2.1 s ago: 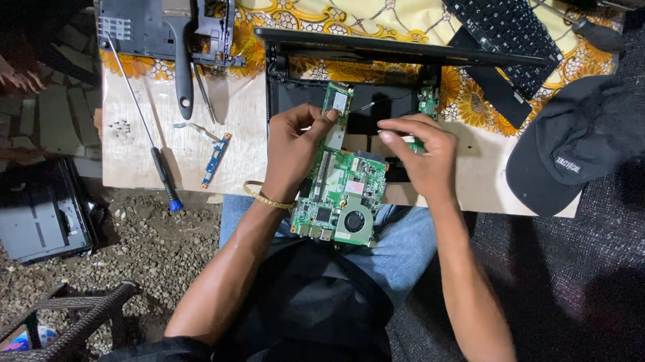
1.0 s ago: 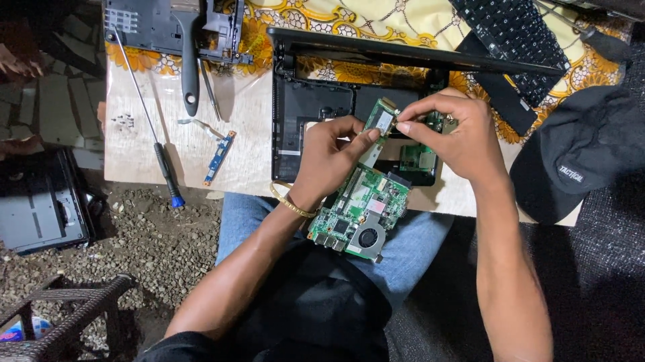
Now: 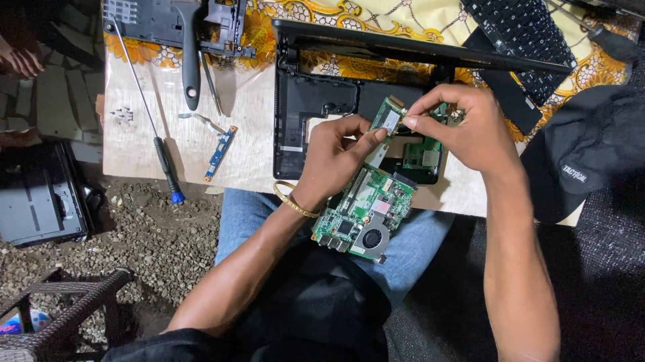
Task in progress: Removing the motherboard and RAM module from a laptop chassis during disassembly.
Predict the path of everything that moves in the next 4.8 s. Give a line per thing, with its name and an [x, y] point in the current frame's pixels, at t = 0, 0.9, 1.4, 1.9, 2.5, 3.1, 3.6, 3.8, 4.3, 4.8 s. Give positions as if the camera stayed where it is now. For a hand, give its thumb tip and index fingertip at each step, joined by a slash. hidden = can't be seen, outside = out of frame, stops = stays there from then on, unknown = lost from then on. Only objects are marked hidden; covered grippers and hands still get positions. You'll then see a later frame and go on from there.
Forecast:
green laptop motherboard with fan: [371, 199] [373, 204] [375, 205] [372, 203] [374, 205] [354, 185] [347, 175] [338, 176] [374, 147] [340, 137]
left hand: [381, 130]/[375, 143] [389, 136]/[369, 156] [381, 132]/[377, 147] [377, 132]/[375, 146] [376, 131]/[373, 146] [377, 114]/[374, 122] [405, 126]/[394, 127] [405, 139]/[392, 132] [405, 168]/[397, 143] [280, 135]/[276, 115]
right hand: [404, 121]/[407, 113] [408, 125]/[405, 108] [405, 127]/[399, 115] [403, 127]/[400, 113] [402, 128]/[396, 115] [390, 189]/[403, 163] [347, 177]/[366, 144] [345, 162]/[360, 130] [376, 139]/[369, 110] [341, 164]/[386, 103]

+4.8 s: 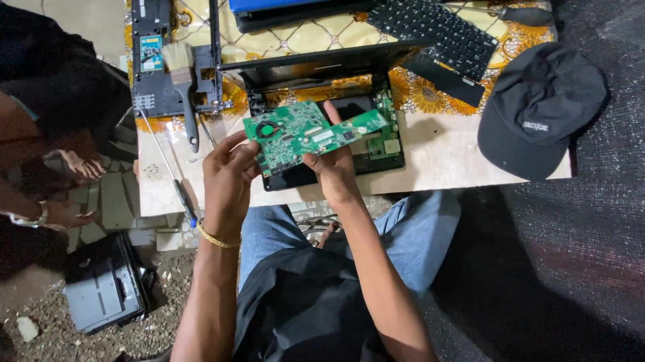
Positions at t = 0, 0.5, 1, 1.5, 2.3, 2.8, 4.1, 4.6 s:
green laptop motherboard with fan: [300, 135] [290, 134] [295, 145] [284, 127] [284, 134] [278, 130] [288, 141] [291, 143]
left hand: [252, 144]/[249, 133] [245, 145]/[238, 125] [252, 153]/[247, 134] [244, 145]/[237, 127] [243, 147]/[237, 128] [238, 145]/[232, 128] [249, 154]/[246, 139] [250, 153]/[247, 136]
right hand: [300, 151]/[329, 99] [356, 172]/[360, 153] [388, 159]/[391, 151] [386, 156]/[387, 149] [382, 145]/[384, 133] [368, 126]/[365, 120] [394, 136]/[394, 131] [392, 142]/[391, 136]

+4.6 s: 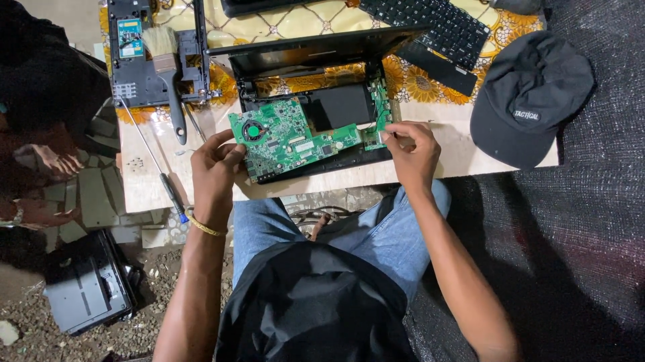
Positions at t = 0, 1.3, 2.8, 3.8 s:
green laptop motherboard with fan: [285, 138] [293, 135] [295, 131] [298, 127]
left hand: [244, 149]/[240, 132] [250, 142]/[246, 124] [252, 137]/[248, 123] [256, 133]/[242, 114]

